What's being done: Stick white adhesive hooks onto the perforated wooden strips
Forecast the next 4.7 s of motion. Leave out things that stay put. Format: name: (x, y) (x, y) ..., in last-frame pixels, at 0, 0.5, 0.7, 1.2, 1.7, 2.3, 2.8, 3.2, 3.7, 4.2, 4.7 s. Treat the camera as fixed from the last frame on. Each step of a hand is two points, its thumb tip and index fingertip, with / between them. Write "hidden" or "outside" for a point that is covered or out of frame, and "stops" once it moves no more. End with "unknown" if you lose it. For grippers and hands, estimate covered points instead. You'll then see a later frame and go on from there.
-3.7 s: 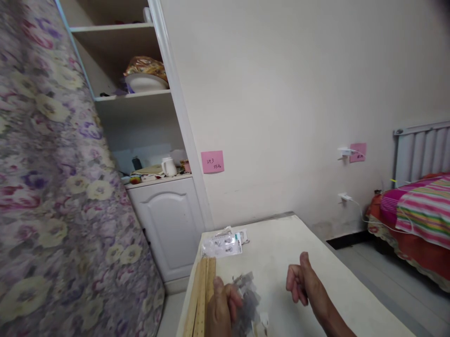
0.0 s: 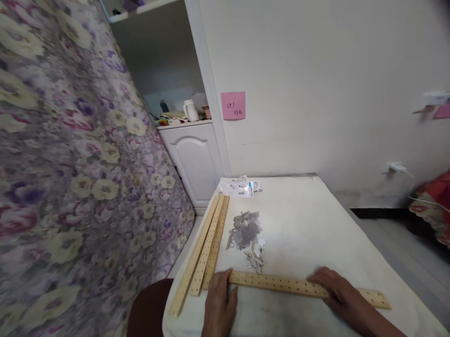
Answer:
perforated wooden strip: (302, 287) (294, 282) (294, 283) (291, 286) (291, 286) (289, 291) (292, 291) (296, 292) (296, 292) (292, 292) (297, 291)
white adhesive hook: hidden hidden hidden (262, 263) (264, 257) (255, 266) (250, 272) (247, 273) (241, 278) (239, 282) (235, 278)
left hand: (233, 287)/(232, 271) (234, 279)/(233, 267) (232, 280)/(231, 266) (227, 283)/(227, 270) (227, 284)/(228, 271) (233, 284)/(237, 276) (233, 285)/(238, 278) (235, 287)/(244, 283) (240, 279)/(241, 292) (226, 289)/(229, 296) (230, 288)/(233, 284)
right hand: (330, 299)/(307, 283) (329, 298)/(312, 284) (318, 288)/(309, 273) (267, 266)/(265, 265) (269, 257)/(271, 263) (257, 263)/(260, 269) (253, 270)/(256, 277) (252, 270)/(254, 277) (247, 275)/(248, 279) (242, 275)/(245, 283) (237, 268)/(239, 275)

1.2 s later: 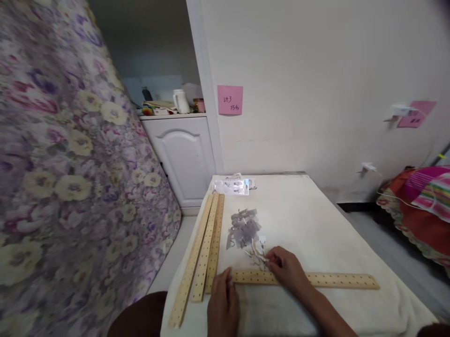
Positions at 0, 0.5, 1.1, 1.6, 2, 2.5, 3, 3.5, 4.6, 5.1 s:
perforated wooden strip: (299, 279) (300, 279) (302, 283) (305, 284) (309, 284) (309, 284) (305, 284) (306, 283) (302, 283) (301, 282)
white adhesive hook: (266, 259) (257, 255) (248, 274) (246, 278) (248, 284) (241, 289) (234, 285) (225, 273) (221, 272) (221, 272)
left hand: (232, 284)/(231, 271) (232, 285)/(232, 272) (242, 285)/(245, 275) (242, 285)/(246, 277) (247, 288)/(254, 282) (250, 278)/(251, 292) (234, 291)/(237, 298) (235, 290)/(238, 285) (234, 287)/(238, 284) (234, 287)/(237, 278)
right hand: (271, 262)/(269, 261) (273, 253)/(275, 259) (265, 260)/(266, 266) (261, 267)/(263, 275) (260, 267)/(261, 275) (256, 273)/(255, 277) (248, 274)/(251, 281) (241, 267)/(244, 274) stops

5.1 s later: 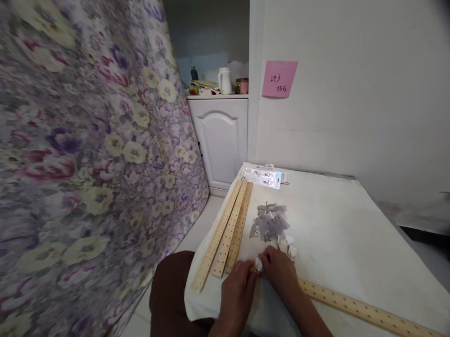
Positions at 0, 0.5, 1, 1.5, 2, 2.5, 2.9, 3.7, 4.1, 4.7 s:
perforated wooden strip: (336, 300) (335, 299) (336, 299) (337, 300) (341, 301) (338, 300) (331, 296) (322, 291) stops
white adhesive hook: (259, 265) (259, 263) (259, 263) (260, 263) (260, 265) (248, 250) stops
left hand: (253, 272)/(257, 266) (254, 273)/(260, 268) (255, 273)/(260, 269) (255, 272)/(260, 268) (252, 271)/(256, 262) (248, 269)/(250, 260) (243, 269)/(243, 257) (243, 268)/(241, 256) (244, 268)/(243, 256) (250, 273)/(252, 267)
right hand: (263, 254)/(265, 263) (264, 254)/(263, 262) (265, 264)/(262, 263) (266, 265)/(262, 264) (266, 263)/(261, 253) (318, 300)/(313, 283) (313, 295)/(307, 284) (306, 264)/(301, 259) (297, 250)/(297, 252) (291, 252)/(293, 254)

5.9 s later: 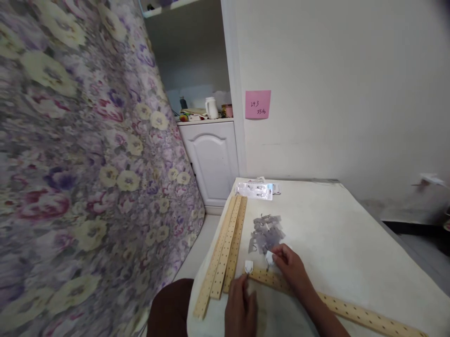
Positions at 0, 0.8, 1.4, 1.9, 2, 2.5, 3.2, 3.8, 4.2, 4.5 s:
white adhesive hook: (270, 258) (311, 262) stops
left hand: (252, 293)/(249, 278) (250, 274)/(251, 268) (249, 277)/(251, 270) (248, 276)/(252, 282) (249, 275)/(253, 281) (250, 275)/(254, 280) (250, 276)/(255, 280) (250, 279)/(252, 274) (249, 280)/(250, 270) (248, 281)/(247, 269)
right hand: (273, 255)/(272, 256) (316, 258)/(315, 257) (258, 270)/(252, 264) (259, 265)/(252, 266) (258, 265)/(253, 266) (256, 265)/(251, 266) (255, 267)/(250, 267) (254, 265)/(249, 269) (253, 264)/(251, 271) (256, 265)/(248, 261)

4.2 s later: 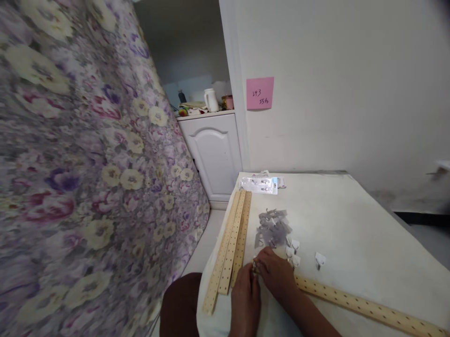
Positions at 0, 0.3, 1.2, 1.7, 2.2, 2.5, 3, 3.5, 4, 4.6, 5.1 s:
right hand: (260, 259)/(258, 266) (264, 260)/(255, 257) (265, 266)/(257, 262) (265, 266)/(256, 261) (264, 262)/(257, 263) (262, 262)/(257, 266) (261, 263)/(259, 268) (266, 265)/(257, 260) (268, 274)/(255, 264) (270, 274)/(257, 258) (276, 279)/(262, 264)

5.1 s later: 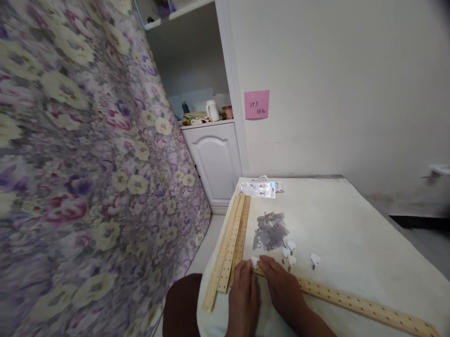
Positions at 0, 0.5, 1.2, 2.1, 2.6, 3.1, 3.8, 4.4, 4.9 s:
perforated wooden strip: (330, 296) (332, 295) (331, 295) (329, 299) (328, 299) (328, 300) (328, 300) (319, 297) (316, 295)
white adhesive hook: (315, 260) (315, 260) (315, 260) (315, 260) (315, 260) (316, 256) (273, 266) (268, 263) (270, 263)
left hand: (252, 277)/(251, 262) (245, 274)/(255, 263) (242, 274)/(251, 264) (263, 287)/(268, 275) (263, 285)/(269, 275) (264, 285)/(270, 279) (267, 288)/(269, 284) (261, 277)/(266, 279) (264, 276)/(268, 274)
right hand: (271, 277)/(258, 263) (268, 276)/(254, 264) (288, 282)/(276, 271) (341, 314)/(336, 296) (337, 285)/(331, 281) (316, 256)/(320, 258) (274, 261)/(274, 260) (272, 258)/(268, 257) (274, 258)/(269, 259)

